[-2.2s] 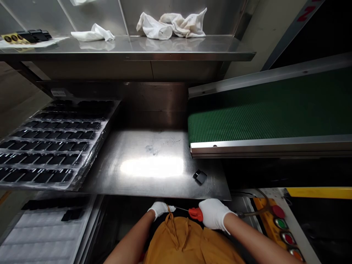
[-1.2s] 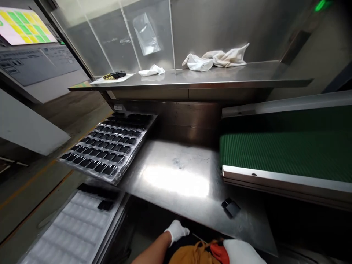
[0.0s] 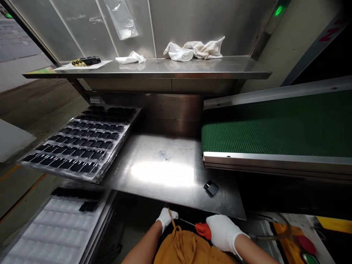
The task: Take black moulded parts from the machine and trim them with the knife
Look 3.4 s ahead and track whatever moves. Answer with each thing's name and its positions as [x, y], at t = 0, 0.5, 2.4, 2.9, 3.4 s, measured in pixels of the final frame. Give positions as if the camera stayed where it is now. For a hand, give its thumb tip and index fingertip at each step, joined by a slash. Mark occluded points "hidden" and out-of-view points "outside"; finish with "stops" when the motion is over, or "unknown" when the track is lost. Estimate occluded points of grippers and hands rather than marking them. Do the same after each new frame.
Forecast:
red air blow gun with metal nozzle: [203, 230] [203, 231] [199, 226] [201, 224] [199, 223]
left hand: [176, 218]/[171, 216] [176, 222]/[177, 217] [179, 211]/[175, 212] [178, 209]/[174, 209] [179, 208]/[174, 206]
right hand: [215, 239]/[211, 234] [215, 237]/[212, 234] [211, 235]/[209, 233] stops

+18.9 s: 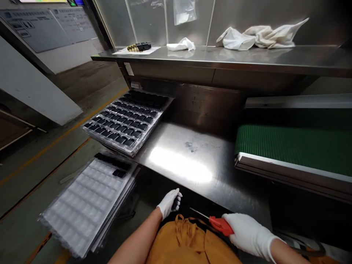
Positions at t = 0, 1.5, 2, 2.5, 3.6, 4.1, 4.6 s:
red air blow gun with metal nozzle: [221, 225] [215, 224] [213, 227] [208, 221] [207, 217] stops
black moulded plastic part: [175, 204] [172, 207] [172, 203] hidden [172, 198] [171, 196] [174, 199]
left hand: [179, 187]/[180, 196] [176, 213]/[173, 207] [175, 209]/[170, 202] unknown
right hand: [235, 236]/[228, 234] [225, 234]/[221, 231] [221, 235]/[220, 233] [217, 228]/[215, 228] [215, 226]/[213, 225] [207, 224]/[211, 224] [218, 227]/[213, 223]

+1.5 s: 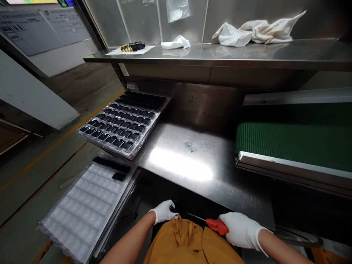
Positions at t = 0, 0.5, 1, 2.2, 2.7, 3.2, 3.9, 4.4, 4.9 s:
red air blow gun with metal nozzle: [217, 226] [215, 228] [210, 223] [209, 219] [207, 217] [209, 217] [212, 219] [212, 221] outside
black moulded plastic part: [173, 209] [173, 205] hidden [173, 201] [171, 198] [175, 201] [179, 202] [180, 206] [181, 187]
right hand: [228, 236]/[224, 233] [224, 237]/[223, 235] [220, 230]/[218, 229] [217, 228]/[215, 226] [210, 226]/[213, 226] [221, 228]/[216, 225] [229, 236]/[224, 231] [227, 237]/[224, 232] [320, 173]/[326, 158]

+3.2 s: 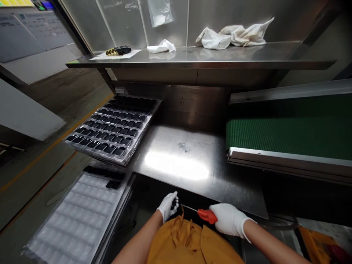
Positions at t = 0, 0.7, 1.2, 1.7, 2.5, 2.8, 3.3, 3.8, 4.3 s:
red air blow gun with metal nozzle: [207, 216] [211, 217] [211, 220] [336, 161] [317, 158] [312, 161] stops
black moulded plastic part: [174, 204] [177, 204] [179, 209] [178, 189] [183, 177] [184, 180] [187, 190] [173, 180] [163, 185]
left hand: [178, 191]/[176, 199] [182, 209]/[181, 200] [179, 213]/[185, 211] [182, 177]/[184, 175] [175, 157]/[187, 158] [165, 169]/[186, 158] [172, 183]/[186, 164] [162, 175]/[180, 173] [162, 190]/[170, 176]
right hand: [220, 225]/[215, 222] [227, 232]/[223, 227] [226, 234]/[223, 228] [300, 162]/[303, 147] [296, 164]/[321, 161] [230, 194]/[227, 186] [192, 191]/[191, 191] [175, 195]/[170, 190] [174, 190]/[172, 183]

